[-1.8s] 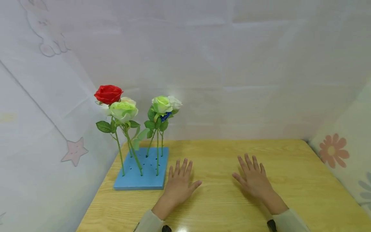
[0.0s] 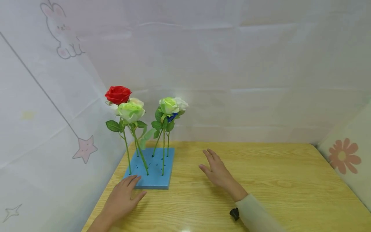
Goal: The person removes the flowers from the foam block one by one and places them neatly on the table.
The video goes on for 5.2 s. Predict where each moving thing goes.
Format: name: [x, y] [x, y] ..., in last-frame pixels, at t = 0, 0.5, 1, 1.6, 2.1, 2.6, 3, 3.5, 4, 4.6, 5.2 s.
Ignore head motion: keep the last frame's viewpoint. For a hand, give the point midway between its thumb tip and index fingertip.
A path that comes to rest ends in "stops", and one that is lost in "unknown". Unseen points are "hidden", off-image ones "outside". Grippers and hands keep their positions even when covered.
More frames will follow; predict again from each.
small light green rose: [165, 126] [165, 126] [165, 126] [165, 126] [166, 125] [165, 125] [172, 123] [176, 121] [184, 126] [191, 135] [192, 146]
left hand: [139, 184] [127, 175] [128, 174] stops
right hand: [196, 158] [181, 156] [167, 153] [159, 157] [156, 161] [157, 161] [158, 157] [164, 157] [172, 162] [180, 172] [181, 179]

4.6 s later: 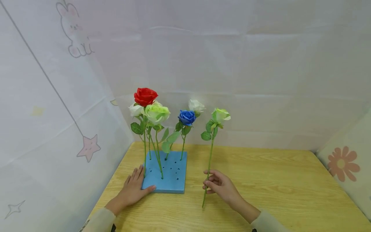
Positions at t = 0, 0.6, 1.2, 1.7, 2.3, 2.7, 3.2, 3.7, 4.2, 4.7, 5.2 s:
small light green rose: [213, 140] [214, 151] [205, 163] [202, 169] [198, 172] [199, 172] [202, 173] stops
right hand: [199, 178] [201, 185] [195, 193] [192, 196] [189, 199] [193, 201] [194, 197] [187, 180] [178, 174] [169, 168] [161, 163]

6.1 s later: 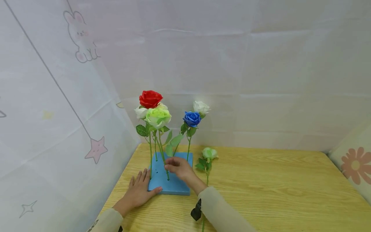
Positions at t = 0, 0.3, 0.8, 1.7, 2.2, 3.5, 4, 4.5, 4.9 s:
large light green rose: [160, 139] [165, 135] [174, 123] [189, 119] [200, 122] [224, 144] [227, 154] [228, 163] [228, 169]
right hand: [160, 165] [161, 161] [165, 154] [179, 152] [192, 154] [218, 174] [221, 182] [223, 189] [223, 193]

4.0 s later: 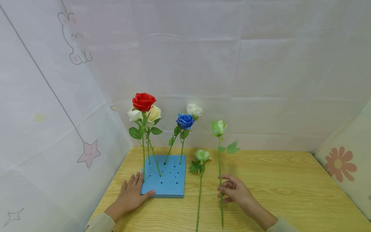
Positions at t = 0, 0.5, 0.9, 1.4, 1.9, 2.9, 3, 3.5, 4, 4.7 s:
large light green rose: [220, 155] [221, 164] [220, 170] [220, 173] stops
right hand: [214, 183] [216, 189] [216, 194] [215, 194] [216, 193] [206, 179] [203, 176] [188, 170] [174, 166] [159, 162]

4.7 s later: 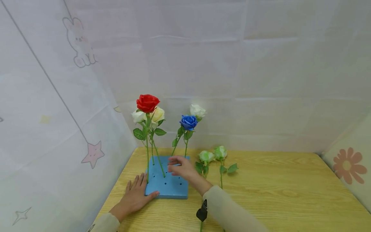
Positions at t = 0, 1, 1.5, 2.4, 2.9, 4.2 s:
red rose: [147, 130] [147, 130] [147, 130] [144, 123] [149, 121] [176, 124]
right hand: [163, 163] [144, 159] [141, 160] [141, 156] [146, 154] [174, 156]

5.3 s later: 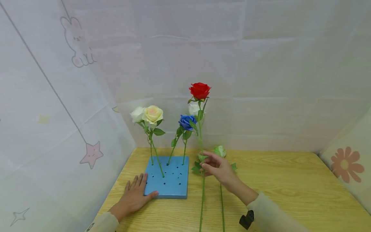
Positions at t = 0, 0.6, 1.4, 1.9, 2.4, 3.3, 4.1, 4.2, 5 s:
red rose: [200, 128] [215, 134] [231, 146] [236, 153] [239, 160] [241, 170] [241, 174] stops
right hand: [197, 159] [211, 163] [227, 171] [233, 177] [236, 182] [239, 190] [240, 192] stops

